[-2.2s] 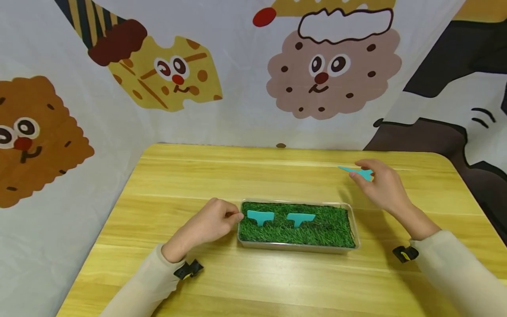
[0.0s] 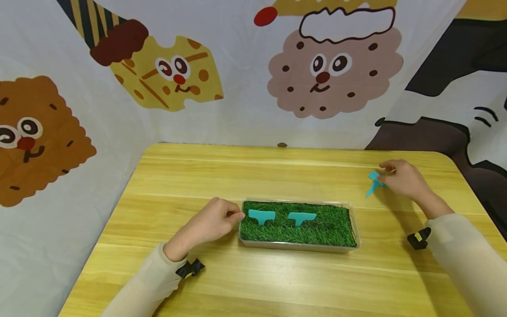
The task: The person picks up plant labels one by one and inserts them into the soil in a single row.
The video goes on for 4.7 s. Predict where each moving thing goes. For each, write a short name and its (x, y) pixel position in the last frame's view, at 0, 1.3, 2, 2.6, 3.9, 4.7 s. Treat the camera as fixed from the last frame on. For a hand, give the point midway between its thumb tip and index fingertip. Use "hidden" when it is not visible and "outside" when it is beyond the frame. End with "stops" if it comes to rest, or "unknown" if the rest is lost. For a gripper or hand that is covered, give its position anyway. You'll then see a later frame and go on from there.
teal T-shaped plant label: (375, 181) (377, 179) (383, 172) (392, 162) (405, 167) (396, 174)
right hand: (381, 171) (385, 177) (397, 169) (408, 163) (423, 172) (417, 178)

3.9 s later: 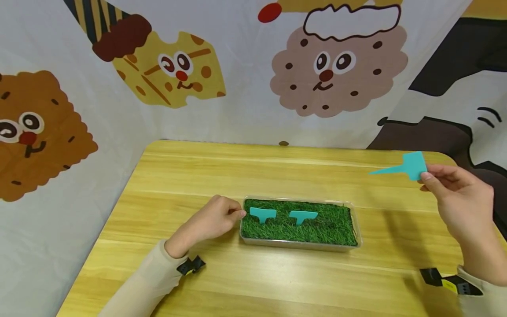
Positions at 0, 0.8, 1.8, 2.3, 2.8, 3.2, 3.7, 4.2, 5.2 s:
teal T-shaped plant label: (408, 166) (399, 174) (380, 188) (364, 198) (351, 208) (346, 212) (341, 214) (340, 216) (339, 218)
right hand: (426, 171) (419, 177) (400, 189) (386, 198) (368, 207) (361, 211) (357, 215) (354, 216) (350, 217)

